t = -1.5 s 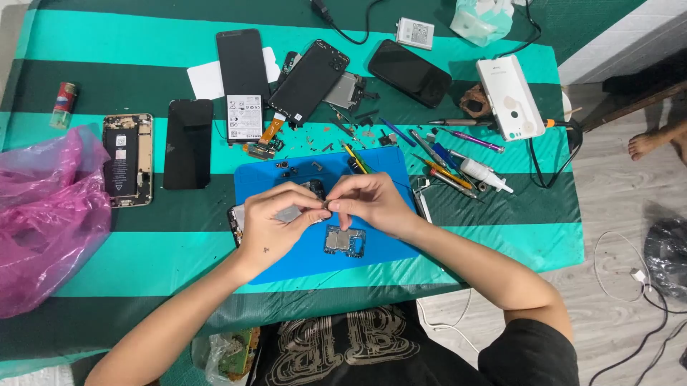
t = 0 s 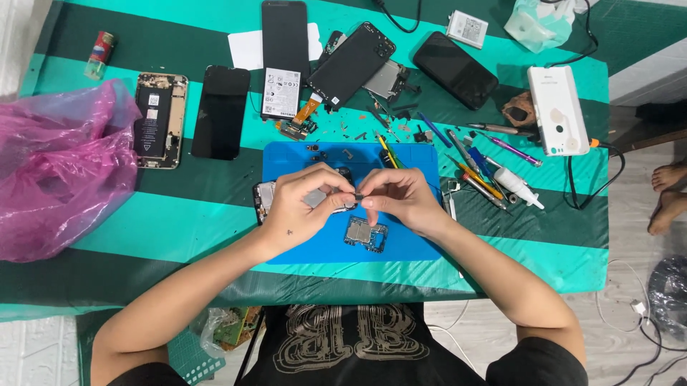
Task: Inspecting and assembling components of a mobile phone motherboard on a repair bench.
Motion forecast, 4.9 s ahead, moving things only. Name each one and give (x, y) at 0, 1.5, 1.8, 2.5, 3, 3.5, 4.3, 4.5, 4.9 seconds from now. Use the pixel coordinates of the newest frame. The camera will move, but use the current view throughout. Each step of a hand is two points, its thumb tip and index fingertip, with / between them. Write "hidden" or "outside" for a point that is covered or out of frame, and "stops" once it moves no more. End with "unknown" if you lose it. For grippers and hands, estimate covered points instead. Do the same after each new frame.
left hand: (354, 190)/(353, 194) (358, 200)/(361, 203) (363, 210)/(365, 200) (361, 208)/(360, 202) (358, 205)/(359, 198) (355, 194)/(365, 190) (349, 188)/(357, 191) stops
right hand: (361, 204)/(360, 198) (358, 212)/(354, 205) (360, 208)/(359, 206) (355, 214)/(352, 214) (356, 204)/(350, 206) (359, 198)/(356, 201) (358, 202)/(352, 200) (358, 202)/(351, 198) (359, 195)/(347, 194)

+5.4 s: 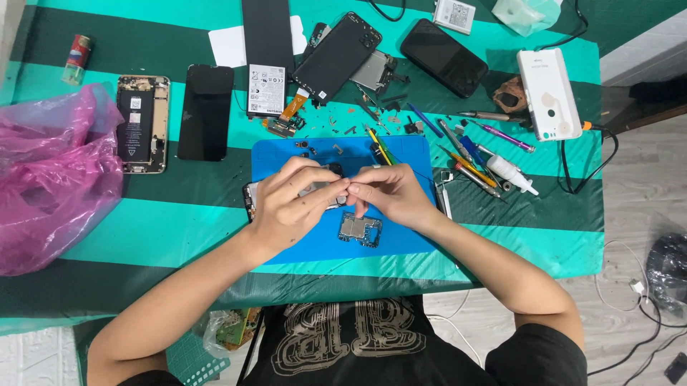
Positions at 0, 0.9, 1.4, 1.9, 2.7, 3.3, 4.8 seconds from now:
right hand: (351, 188)/(342, 191) (350, 187)/(343, 195) (355, 185)/(350, 187) (352, 185)/(348, 187) (351, 189)/(349, 191) (355, 186)/(353, 188) (355, 191)/(350, 178)

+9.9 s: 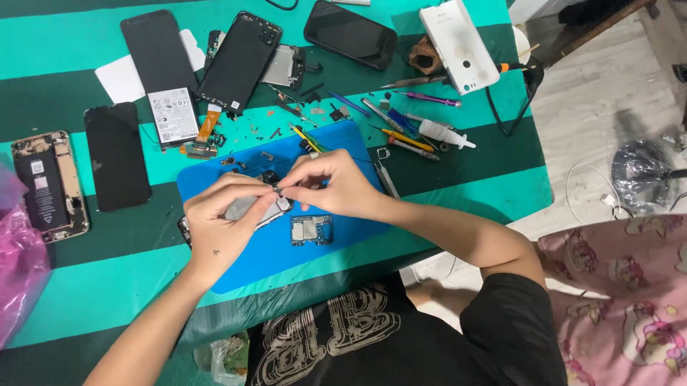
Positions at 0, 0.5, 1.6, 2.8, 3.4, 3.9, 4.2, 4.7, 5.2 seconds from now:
tiny dark phone component: (277, 190) (283, 202) (278, 197) (281, 207) stops
left hand: (271, 191)/(275, 190) (277, 199)/(277, 203) (275, 192)/(274, 195) (278, 196)/(274, 202) (278, 195)/(276, 202) (276, 198)/(280, 204) (272, 219)/(279, 202) (269, 204)/(280, 200) (267, 196)/(282, 202)
right hand: (287, 191)/(279, 189) (287, 198)/(280, 201) (283, 199)/(279, 198) (286, 216)/(281, 207) (284, 215)/(279, 204) (285, 215)/(283, 204) (285, 215)/(288, 206) (286, 213)/(287, 204) (286, 212)/(283, 201)

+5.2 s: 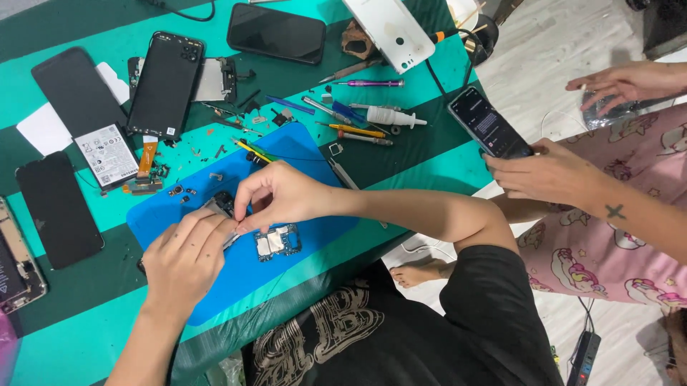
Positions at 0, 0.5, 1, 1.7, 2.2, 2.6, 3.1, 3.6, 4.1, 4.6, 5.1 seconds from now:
tiny dark phone component: (236, 226) (245, 227) (243, 223) (231, 211) (230, 217) (231, 225) (231, 228) (229, 225) (231, 229) hidden hidden
left hand: (213, 220)/(232, 222) (223, 226)/(234, 227) (223, 226)/(236, 225) (223, 218)/(224, 216) (234, 225)/(222, 223) (237, 230)/(229, 227) (237, 229)/(225, 224) (217, 218)/(228, 223) (221, 225)/(227, 228) (230, 226)/(236, 230) (230, 226)/(242, 231)
right hand: (240, 231)/(233, 221) (246, 231)/(238, 221) (248, 224)/(238, 218) (235, 216)/(232, 207) (233, 220)/(231, 212) (235, 227)/(230, 223) (237, 229)/(229, 224) (236, 230)/(225, 224) (236, 235)/(230, 232) (244, 238)/(238, 232) (254, 238)/(243, 231)

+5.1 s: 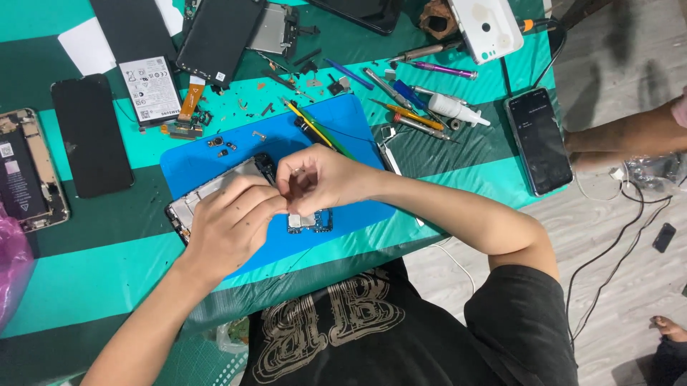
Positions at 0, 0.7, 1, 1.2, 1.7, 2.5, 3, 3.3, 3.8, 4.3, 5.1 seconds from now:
left hand: (278, 194)/(287, 202) (268, 185)/(278, 187) (268, 188)/(279, 190) (272, 190)/(280, 191) (273, 189)/(279, 190) (262, 191)/(272, 186) (253, 178)/(264, 178) (265, 179)/(272, 180) (265, 180)/(271, 183) (265, 187)/(271, 182) (273, 186)/(273, 181)
right hand: (291, 209)/(283, 200) (279, 198)/(275, 179) (279, 202)/(274, 185) (280, 203)/(273, 186) (281, 203)/(270, 186) (277, 205)/(271, 197) (276, 180)/(274, 178) (280, 185)/(278, 184) stops

